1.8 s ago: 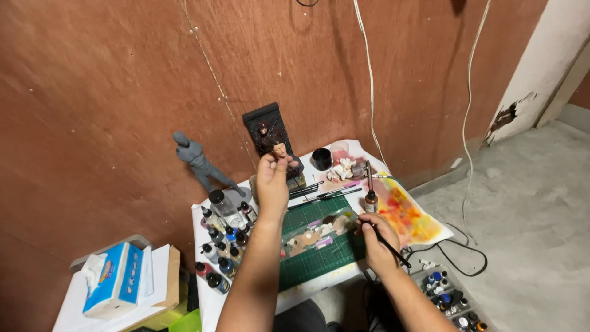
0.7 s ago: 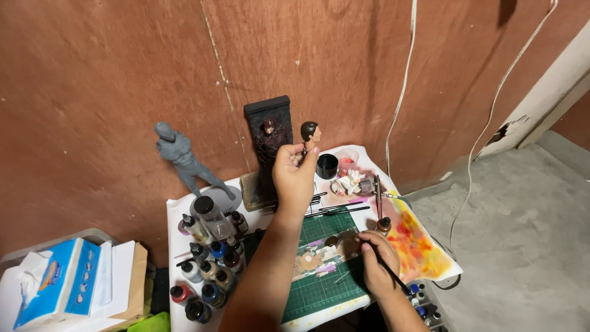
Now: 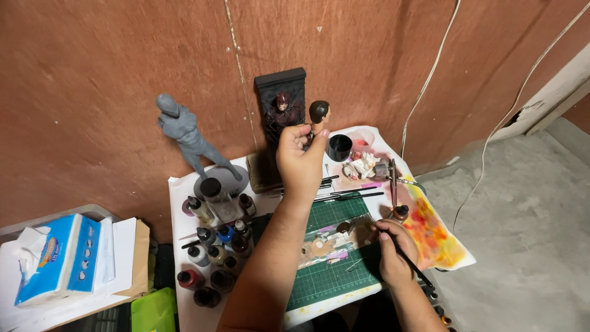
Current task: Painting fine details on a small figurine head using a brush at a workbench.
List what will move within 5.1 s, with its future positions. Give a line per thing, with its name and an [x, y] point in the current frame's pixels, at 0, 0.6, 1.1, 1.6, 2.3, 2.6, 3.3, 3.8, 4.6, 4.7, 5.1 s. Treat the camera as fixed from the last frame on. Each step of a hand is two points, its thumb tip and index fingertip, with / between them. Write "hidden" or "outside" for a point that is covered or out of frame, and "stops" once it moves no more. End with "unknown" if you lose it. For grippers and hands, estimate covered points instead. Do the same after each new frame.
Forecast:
small dark-haired figurine head on a stick: [319, 113] [323, 117] [337, 119] [352, 131] [352, 130] [350, 130] [343, 124] [303, 114] stops
long black paintbrush: [404, 257] [404, 256] [424, 253] [410, 216] [400, 206] [397, 207] [428, 220] [405, 256] [400, 256] stops
left hand: [324, 132]/[312, 129] [328, 134]/[314, 134] [344, 143]/[331, 140] [366, 153]/[346, 152] [369, 148]/[349, 147] [368, 148]/[348, 149] [358, 146]/[342, 146] [306, 135]/[307, 129] [307, 127]/[317, 118] [307, 128]/[317, 117] [305, 128]/[313, 116]
right hand: [384, 233]/[378, 225] [385, 232]/[378, 225] [407, 234]/[409, 225] [387, 186]/[395, 186] [377, 171]/[380, 171] [374, 171]/[379, 171] [399, 188]/[404, 185] [381, 238]/[385, 234] [377, 241]/[380, 236] stops

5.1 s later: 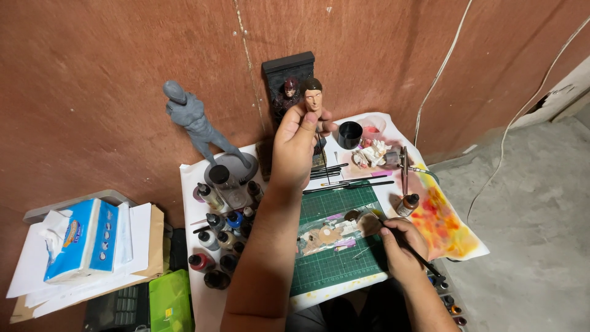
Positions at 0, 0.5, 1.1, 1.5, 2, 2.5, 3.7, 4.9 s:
left hand: [312, 114]/[320, 101] [311, 113]/[320, 105] [306, 112]/[318, 105] [306, 112]/[318, 106] [307, 112]/[315, 108] stops

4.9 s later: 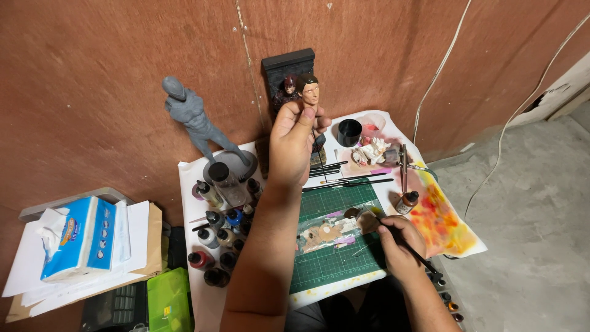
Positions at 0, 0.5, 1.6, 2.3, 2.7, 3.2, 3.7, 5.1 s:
small dark-haired figurine head on a stick: [309, 90] [309, 90] [310, 89] [262, 117] [40, 81] [109, 108] [110, 112] [79, 142]
left hand: [309, 110]/[314, 106] [310, 111]/[313, 106] [311, 110]/[309, 101] [266, 140]/[278, 123] [59, 110]/[74, 104] [120, 123]/[126, 117] [120, 127]/[126, 121] [91, 156]/[96, 152]

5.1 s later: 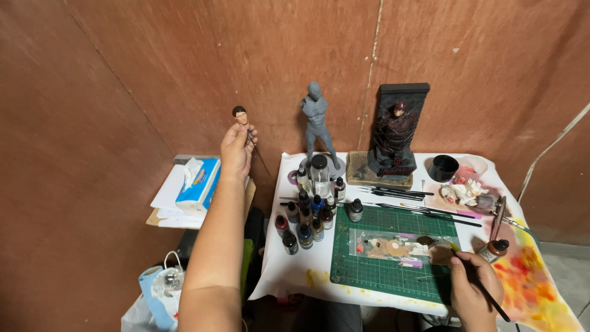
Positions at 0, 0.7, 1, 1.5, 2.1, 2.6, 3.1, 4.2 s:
small dark-haired figurine head on a stick: [241, 115] [210, 150] [222, 135] [201, 115] [352, 181] [373, 222] [376, 236] [375, 233]
long black paintbrush: [479, 285] [486, 288] [483, 286] [483, 287] [474, 275] [467, 291] [467, 279] [448, 263]
left hand: [244, 126]/[247, 125] [217, 162]/[214, 159] [230, 147]/[223, 145] [219, 126]/[206, 130] [355, 192]/[356, 198] [370, 232]/[376, 236] [372, 244]/[378, 247] [371, 245]/[379, 245]
right hand: [457, 260]/[461, 255] [462, 258]/[465, 255] [461, 259]/[464, 255] [465, 262]/[465, 256] [465, 265]/[462, 258] [472, 303]/[470, 294] [465, 288]/[466, 281] outside/[466, 298]

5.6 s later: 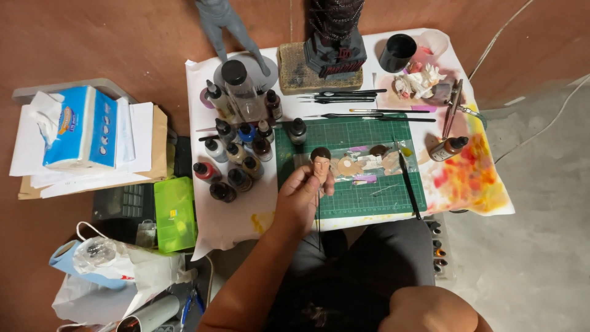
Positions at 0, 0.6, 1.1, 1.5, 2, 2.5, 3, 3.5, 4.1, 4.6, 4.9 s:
right hand: [310, 321]/[320, 316] [344, 249]/[341, 247] [340, 239]/[347, 246] [343, 239]/[341, 238] [342, 239]/[342, 241] [341, 239]/[341, 240] [341, 239]/[340, 241] [406, 219]/[407, 214] [414, 192]/[422, 181] [414, 197]/[407, 188] [421, 203]/[412, 194]

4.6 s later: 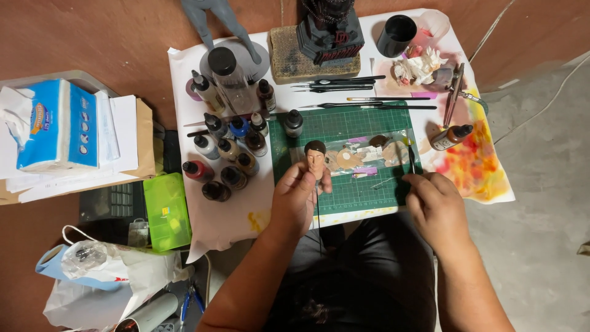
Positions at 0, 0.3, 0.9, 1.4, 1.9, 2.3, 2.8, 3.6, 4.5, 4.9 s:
long black paintbrush: [413, 172] [418, 182] [445, 155] [428, 139] [437, 151] [406, 206] [388, 204] stops
right hand: [415, 188]/[407, 179] [422, 194]/[414, 185] [444, 154]/[437, 151] [425, 132]/[421, 138] [448, 155]/[434, 146] [390, 205]/[393, 200] [374, 200]/[373, 197] [372, 196]/[370, 194] stops

